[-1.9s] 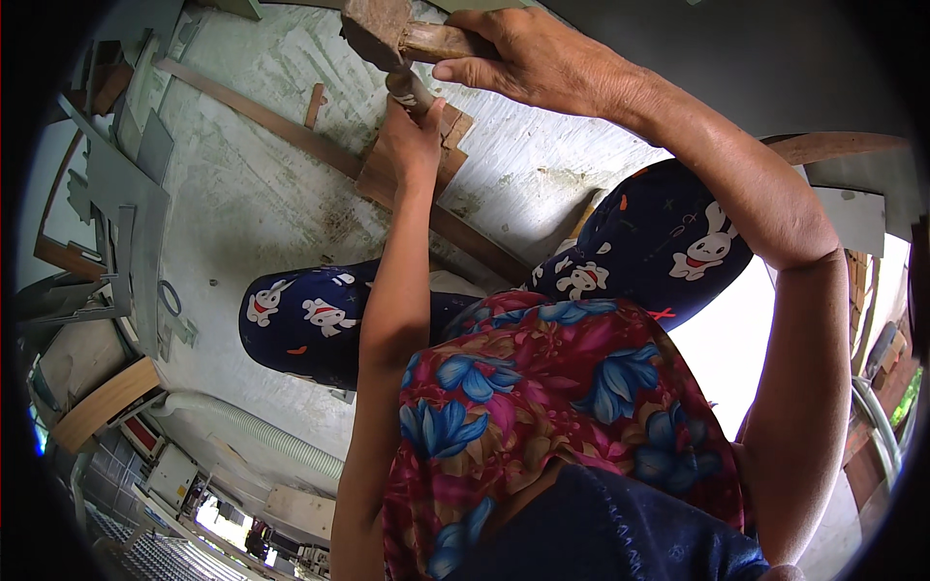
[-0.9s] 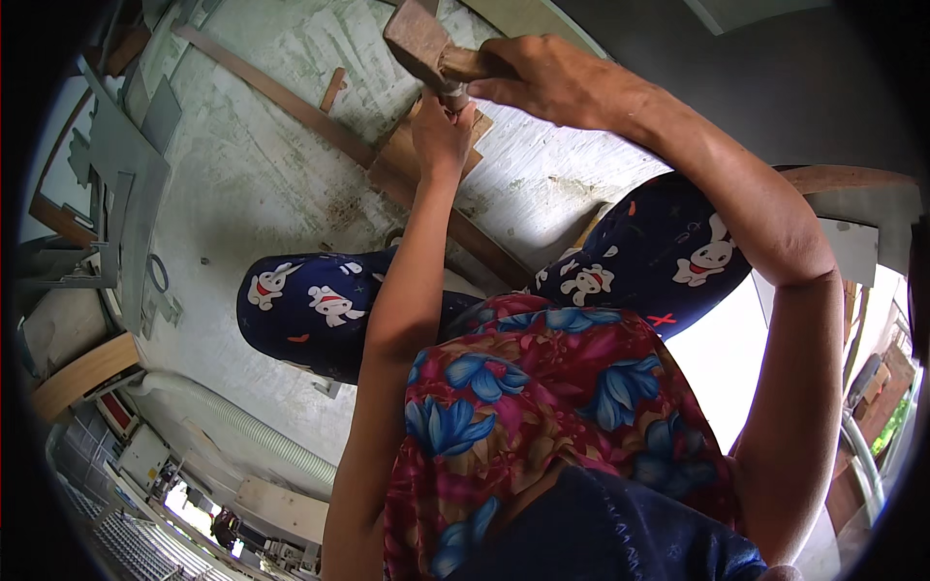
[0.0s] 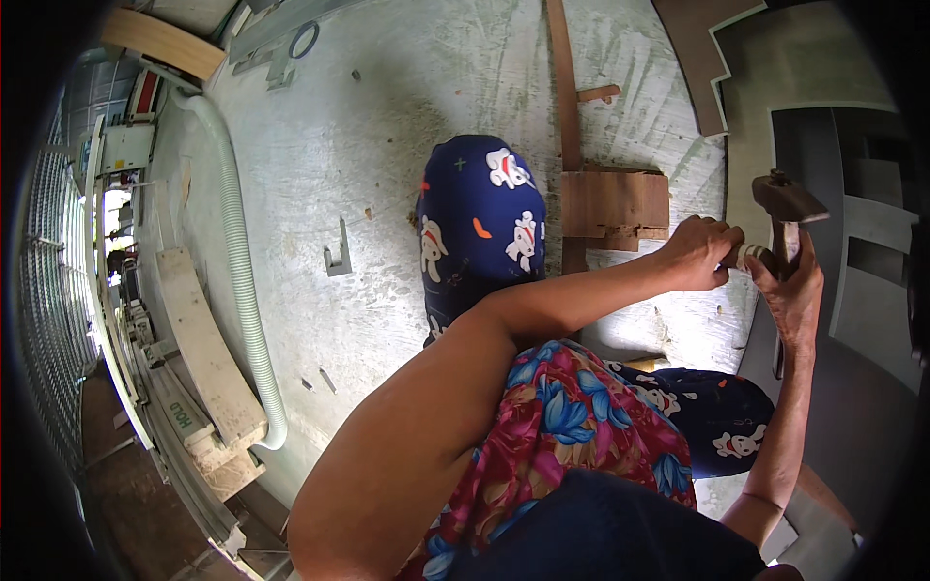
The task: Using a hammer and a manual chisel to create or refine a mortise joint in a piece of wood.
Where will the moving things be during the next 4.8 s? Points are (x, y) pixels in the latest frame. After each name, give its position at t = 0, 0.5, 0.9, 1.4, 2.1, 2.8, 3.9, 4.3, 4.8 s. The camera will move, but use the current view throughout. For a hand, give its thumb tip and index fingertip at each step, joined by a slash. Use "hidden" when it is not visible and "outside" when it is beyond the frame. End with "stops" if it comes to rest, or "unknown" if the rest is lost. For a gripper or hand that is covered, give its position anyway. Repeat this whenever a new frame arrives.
wooden-handled hammer: (786, 227) (799, 216) (807, 182) (816, 221) (805, 248) (790, 269) (732, 376) (731, 347) (728, 306)
wooden-handled chisel: (734, 256) (742, 246) (748, 226) (749, 248) (737, 270) (727, 272) (683, 253) (666, 236) (644, 254)
left hand: (720, 271)/(729, 245) (726, 259)/(737, 228) (655, 158)/(654, 91) (454, 290)/(424, 277) unknown
right hand: (752, 260)/(789, 227) (766, 253)/(790, 228) (781, 227)/(803, 196) (789, 248)/(808, 230) (777, 274)/(799, 253) (768, 288)/(800, 285) (732, 248)/(754, 253) (707, 238)/(730, 246) (688, 289)/(695, 303)

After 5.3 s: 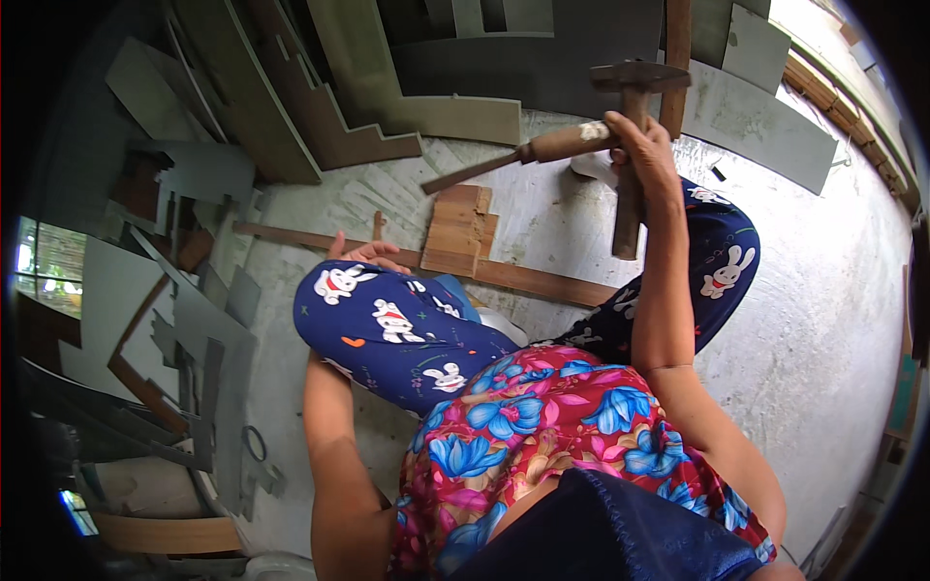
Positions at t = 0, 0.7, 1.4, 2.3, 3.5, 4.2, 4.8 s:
wooden-handled hammer: (635, 102) (675, 116) (673, 124) (654, 119) (613, 128) (609, 136) (649, 140)
wooden-handled chisel: (541, 150) (572, 127) (580, 139) (567, 146) (542, 179) (550, 191) (584, 190)
wood block with chiseled groove: (459, 229) (459, 229) (459, 229) (459, 229) (476, 224) (519, 228) (562, 227)
left hand: (335, 228)/(394, 248) (308, 221)/(334, 232) (457, 370)/(461, 360) (460, 343)/(467, 332) (491, 259)/(454, 215) (496, 262)/(511, 210) (527, 251)/(561, 202)
right hand: (607, 113)/(616, 124) (648, 109)/(653, 130) (644, 123)/(644, 138) (625, 123)/(629, 133) (587, 141)/(602, 147) (586, 156)/(605, 160) (616, 165)/(640, 165)

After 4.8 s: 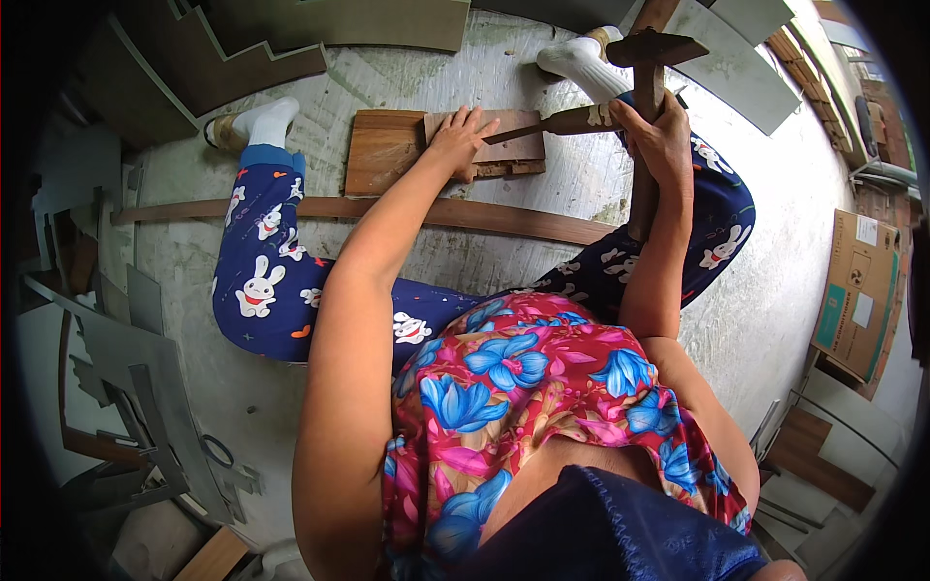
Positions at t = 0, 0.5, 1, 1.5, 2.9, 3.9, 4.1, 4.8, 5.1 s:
wooden-handled hammer: (650, 80) (651, 85) (650, 106) (613, 96) (675, 137) (611, 132) (642, 137) (629, 152) (672, 146)
wooden-handled chisel: (559, 123) (553, 131) (587, 147) (582, 133) (530, 121) (554, 147) (553, 143) (564, 152) (577, 150)
left hand: (458, 178)/(497, 120) (474, 174)/(509, 124) (461, 109)/(462, 77) (582, 154)/(584, 116) (554, 121)/(533, 102) (574, 145)/(561, 134) (576, 142)/(561, 132) (591, 149)/(577, 139) (596, 144)/(585, 134)
right hand: (608, 102)/(628, 102) (616, 110)/(632, 112) (624, 130)/(634, 123) (588, 123)/(609, 119) (653, 133)/(654, 136) (588, 152)/(602, 147) (609, 156)/(621, 141) (618, 174)/(626, 165) (631, 164)/(636, 163)

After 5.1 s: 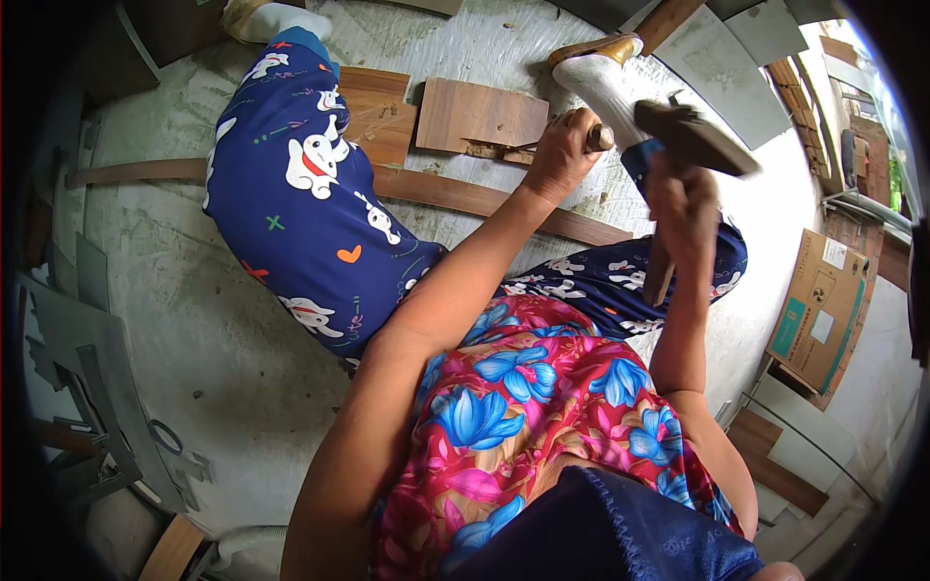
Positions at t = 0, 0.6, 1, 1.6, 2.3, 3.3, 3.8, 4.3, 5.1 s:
wooden-handled hammer: (687, 151) (653, 152) (671, 169) (638, 135) (652, 125) (638, 170) (656, 140) (652, 150) (658, 164)
wooden-handled chisel: (581, 139) (561, 75) (546, 68) (572, 124) (573, 117) (532, 59) (550, 104) (551, 156) (547, 202)
left hand: (601, 137)/(593, 124) (592, 85)/(578, 66) (574, 81)/(555, 68) (595, 130)/(586, 114) (587, 119)/(580, 107) (560, 70)/(543, 65) (577, 110)/(559, 95) (571, 158)/(558, 141) (559, 210)/(564, 198)
right hand: (644, 161)/(647, 162) (628, 159)/(629, 167) (645, 173)/(641, 186) (629, 154)/(637, 147) (636, 140)/(637, 144) (618, 175)/(614, 187) (633, 155)/(632, 156) (629, 163)/(629, 156) (633, 173)/(632, 181)

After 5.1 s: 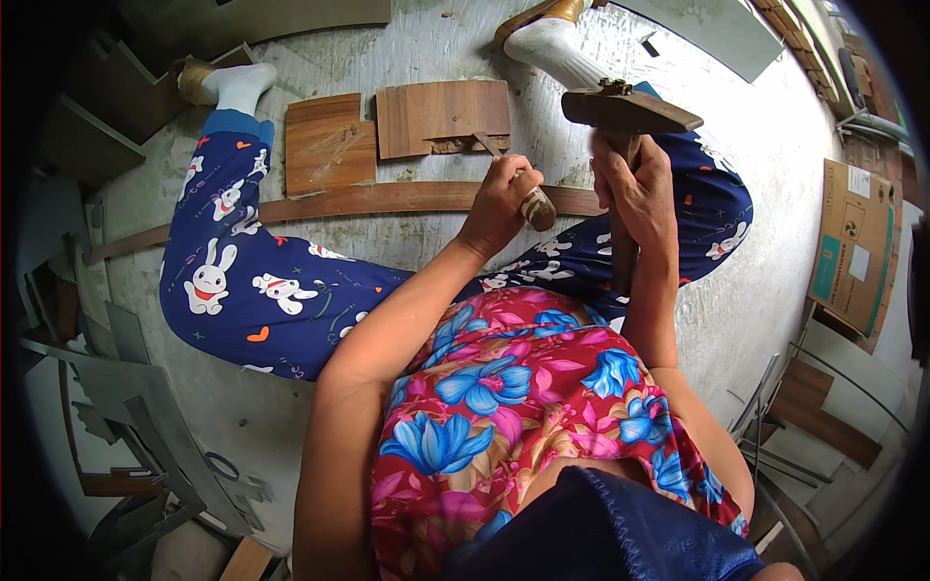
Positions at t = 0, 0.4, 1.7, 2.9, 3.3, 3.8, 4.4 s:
wooden-handled hammer: (625, 128) (614, 133) (600, 184) (694, 113) (687, 128) (636, 129) (651, 160)
wooden-handled chisel: (520, 189) (525, 184) (523, 154) (538, 121) (547, 126) (503, 71) (469, 49)
left hand: (537, 195)/(538, 182) (535, 190)/(539, 174) (541, 154)/(538, 145) (542, 124)/(540, 110) (548, 132)/(547, 112) (526, 88)/(514, 62) (491, 67)/(478, 60)
right hand: (595, 147)/(599, 154) (583, 154)/(586, 153) (574, 201)/(580, 186) (622, 117)/(621, 127) (642, 146)/(638, 155) (602, 144)/(604, 158) (623, 171)/(621, 179)

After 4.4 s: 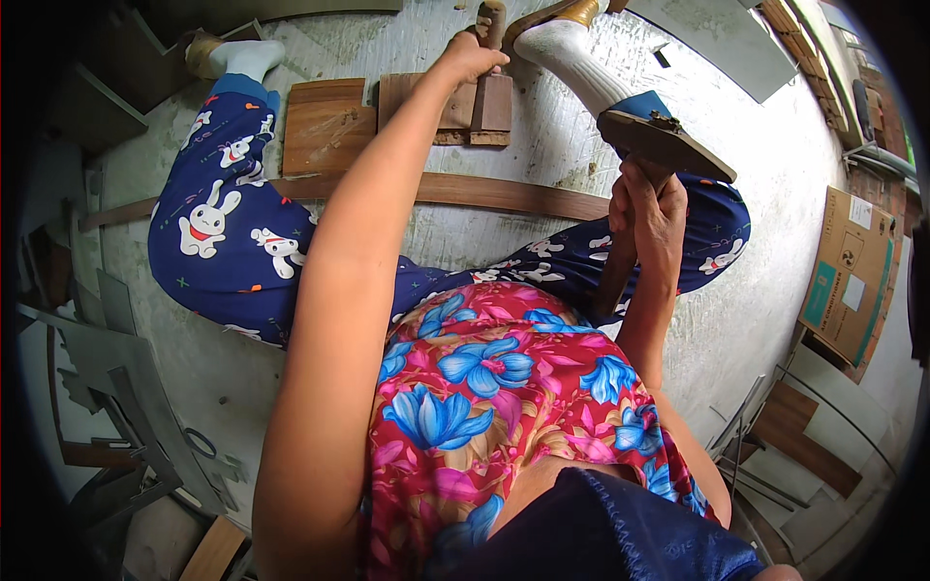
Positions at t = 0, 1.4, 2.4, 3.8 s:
wooden-handled hammer: (657, 157) (631, 138) (658, 169) (647, 157)
wooden-handled chisel: (487, 44) (548, 126) (508, 106) (528, 64)
left hand: (506, 63)/(494, 56) (560, 135)/(562, 120) (528, 123)/(521, 101) (542, 78)/(532, 59)
right hand: (628, 165)/(626, 174) (601, 157)/(607, 164) (621, 174)/(616, 188) (614, 169)/(613, 178)

